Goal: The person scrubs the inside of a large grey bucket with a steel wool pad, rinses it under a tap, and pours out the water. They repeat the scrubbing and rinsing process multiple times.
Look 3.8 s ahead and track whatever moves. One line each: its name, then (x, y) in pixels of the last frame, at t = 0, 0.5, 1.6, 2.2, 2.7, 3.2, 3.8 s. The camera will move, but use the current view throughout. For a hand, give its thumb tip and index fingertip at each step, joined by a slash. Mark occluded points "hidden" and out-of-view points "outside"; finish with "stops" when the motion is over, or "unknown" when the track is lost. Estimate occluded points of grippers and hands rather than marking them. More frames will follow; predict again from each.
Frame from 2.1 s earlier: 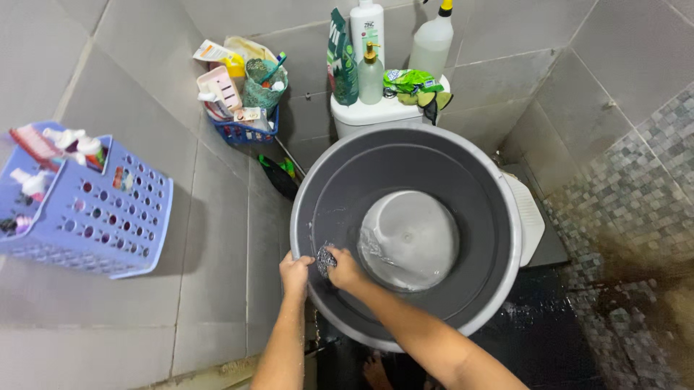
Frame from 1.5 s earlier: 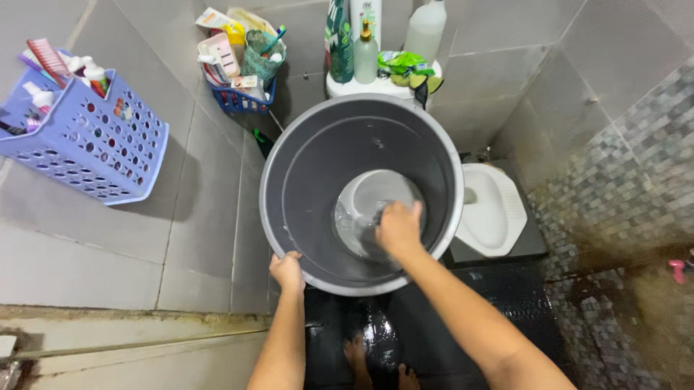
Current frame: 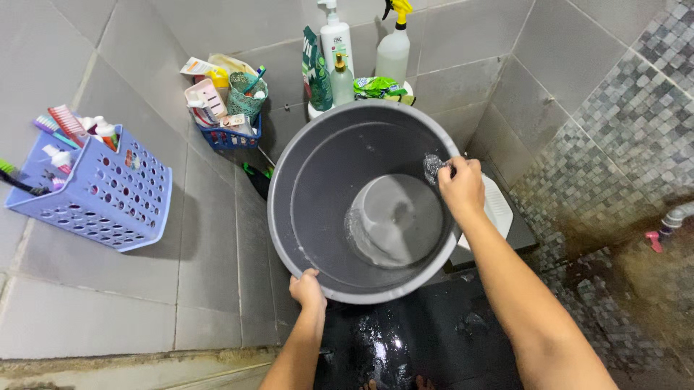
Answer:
large grey plastic bucket: (365, 203) (390, 191) (394, 173) (396, 186) (403, 188) (399, 181) (395, 180)
steel wool pad: (433, 168) (454, 153) (373, 254) (391, 263) (385, 244) (384, 256) (378, 238)
left hand: (313, 271)/(306, 264) (351, 265)/(345, 265) (353, 253)/(332, 250) (366, 285)/(376, 260) (370, 289)/(375, 259) (372, 282)/(370, 263) (372, 280)/(371, 264)
right hand: (445, 167)/(448, 164) (468, 161)/(469, 156) (385, 278)/(370, 252) (410, 287)/(383, 267) (391, 252)/(381, 243) (391, 260)/(380, 252) (382, 243)/(372, 238)

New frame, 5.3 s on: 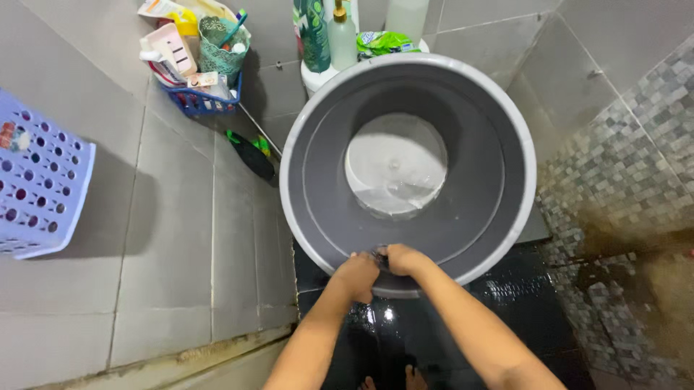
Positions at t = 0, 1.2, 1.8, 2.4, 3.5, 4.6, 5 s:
steel wool pad: (380, 257) (354, 243) (358, 223) (353, 234) (366, 215) (354, 231) (360, 234)
left hand: (364, 292)/(367, 279) (347, 291)/(363, 260) (340, 293)/(357, 261) (343, 288)/(359, 259) (330, 299)/(347, 273) (346, 291)/(354, 274) (353, 291)/(365, 268)
right hand: (389, 262)/(379, 255) (358, 257)/(353, 240) (364, 229)/(355, 218) (357, 235)/(352, 233) (375, 223)/(362, 210) (369, 239)/(349, 223) (371, 235)/(356, 224)

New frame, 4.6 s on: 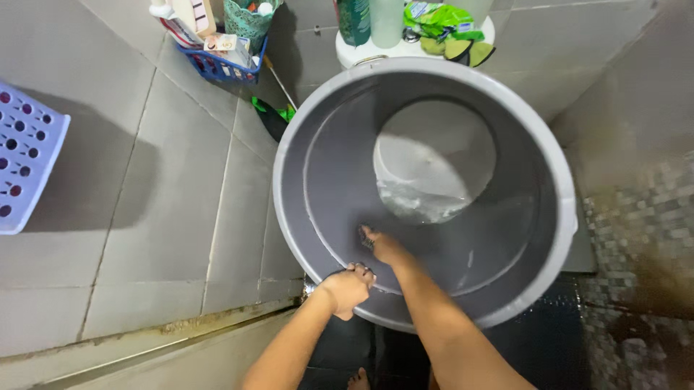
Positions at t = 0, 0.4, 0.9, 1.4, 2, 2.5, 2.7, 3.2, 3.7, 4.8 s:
large grey plastic bucket: (424, 195) (435, 198) (436, 184) (419, 197) (396, 201) (381, 193) (377, 194) (374, 187) (365, 186) (406, 193)
steel wool pad: (365, 236) (371, 239) (403, 277) hidden hidden hidden hidden hidden hidden hidden
left hand: (342, 308)/(355, 289) (350, 310)/(367, 285) (372, 311)/(382, 302) (364, 309)/(382, 300) (311, 299)/(324, 263) (375, 325)/(407, 315) (353, 324)/(385, 315) (294, 280)/(295, 252) (352, 323)/(368, 309) (278, 230)/(286, 208)
right hand: (380, 247)/(362, 226) (383, 243)/(369, 228) (407, 276)/(391, 271) (434, 284)/(437, 280) (456, 271)/(456, 267) (452, 261)/(438, 264) (470, 223)/(469, 217) (449, 249)/(445, 241) (429, 250)/(428, 246) (344, 270)/(350, 270)

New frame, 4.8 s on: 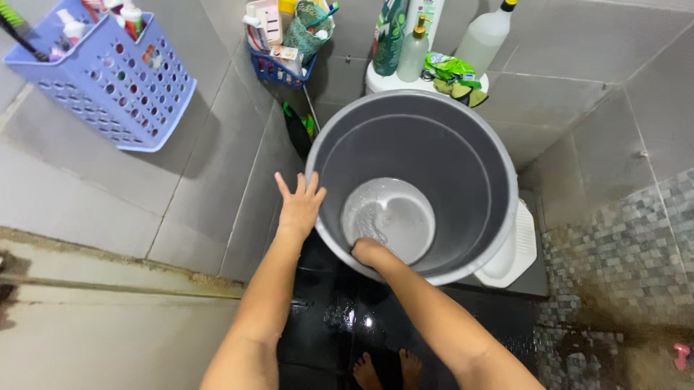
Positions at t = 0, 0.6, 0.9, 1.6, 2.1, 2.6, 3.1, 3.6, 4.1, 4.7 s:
large grey plastic bucket: (411, 187) (428, 190) (427, 188) (422, 189) (423, 193) (428, 195) (427, 193) (428, 193) (433, 200) (432, 200)
steel wool pad: hidden (342, 219) (335, 213) (325, 206) (326, 187) (328, 204) (325, 191) (331, 192) (332, 202) (343, 172)
left hand: (313, 202)/(321, 186) (333, 207)/(314, 180) (332, 207)/(312, 177) (320, 202)/(301, 170) (320, 201)/(301, 172) (324, 200)/(305, 173) (323, 198)/(305, 171) (322, 196)/(305, 166) (332, 199)/(311, 167) (327, 194)/(312, 163)
right hand: (352, 249)/(355, 251) (342, 225)/(339, 212) (334, 221)/(335, 204) (329, 218)/(326, 199) (323, 198)/(328, 174) (331, 219)/(327, 196) (328, 205)/(329, 179) (329, 198)/(333, 176) (333, 217)/(332, 193) (339, 176)/(352, 157)

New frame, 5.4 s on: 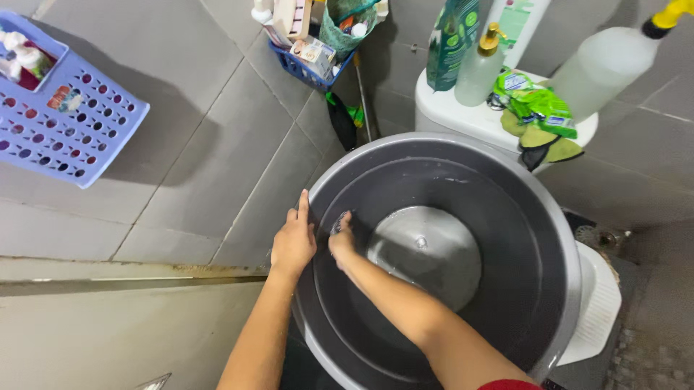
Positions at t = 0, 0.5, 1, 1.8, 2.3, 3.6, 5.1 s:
large grey plastic bucket: (437, 268) (426, 270) (431, 273) (432, 279) (433, 270) (441, 269) (425, 257)
steel wool pad: (340, 224) (332, 230) (328, 230) (320, 243) (348, 217) (320, 269) (312, 277)
left hand: (311, 228)/(301, 190) (299, 232)/(286, 195) (299, 233)/(287, 195) (304, 235)/(293, 197) (303, 235)/(294, 198) (304, 254)/(290, 234) (292, 237)/(281, 216)
right hand: (335, 237)/(349, 213) (327, 239)/(336, 222) (325, 238)/(336, 218) (312, 260)/(320, 237) (342, 217)/(357, 210) (320, 275)/(318, 243) (314, 283)/(308, 254)

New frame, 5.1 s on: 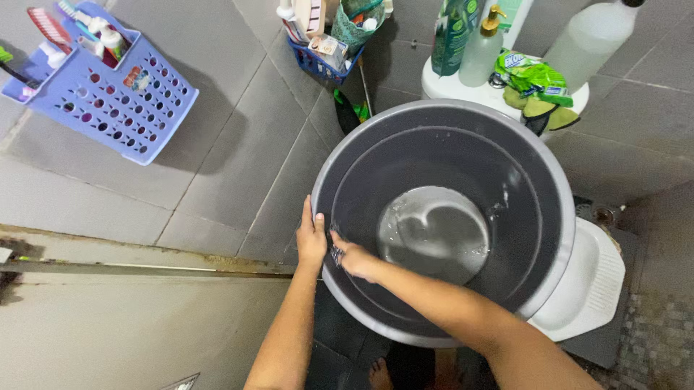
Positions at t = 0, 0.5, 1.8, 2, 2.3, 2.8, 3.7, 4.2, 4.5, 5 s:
large grey plastic bucket: (442, 222) (448, 228) (450, 230) (452, 230) (451, 233) (452, 237) (457, 235) (456, 234) (457, 236) (466, 241)
steel wool pad: (337, 252) (333, 202) (355, 209) (358, 209) (345, 234) (344, 228) (363, 210) (347, 244) (347, 254) (358, 203)
left hand: (319, 215)/(306, 196) (328, 218)/(314, 199) (324, 219)/(309, 185) (324, 221)/(310, 186) (328, 221)/(313, 187) (332, 227)/(316, 194) (329, 228)/(313, 192) (337, 225)/(322, 191) stops
right hand: (340, 258)/(331, 233) (332, 216)/(336, 186) (355, 208)/(359, 205) (359, 205)/(358, 211) (346, 235)/(345, 223) (345, 241)/(344, 219) (363, 205)/(356, 212) (350, 249)/(346, 227) (350, 258)/(344, 235) (359, 210)/(367, 192)

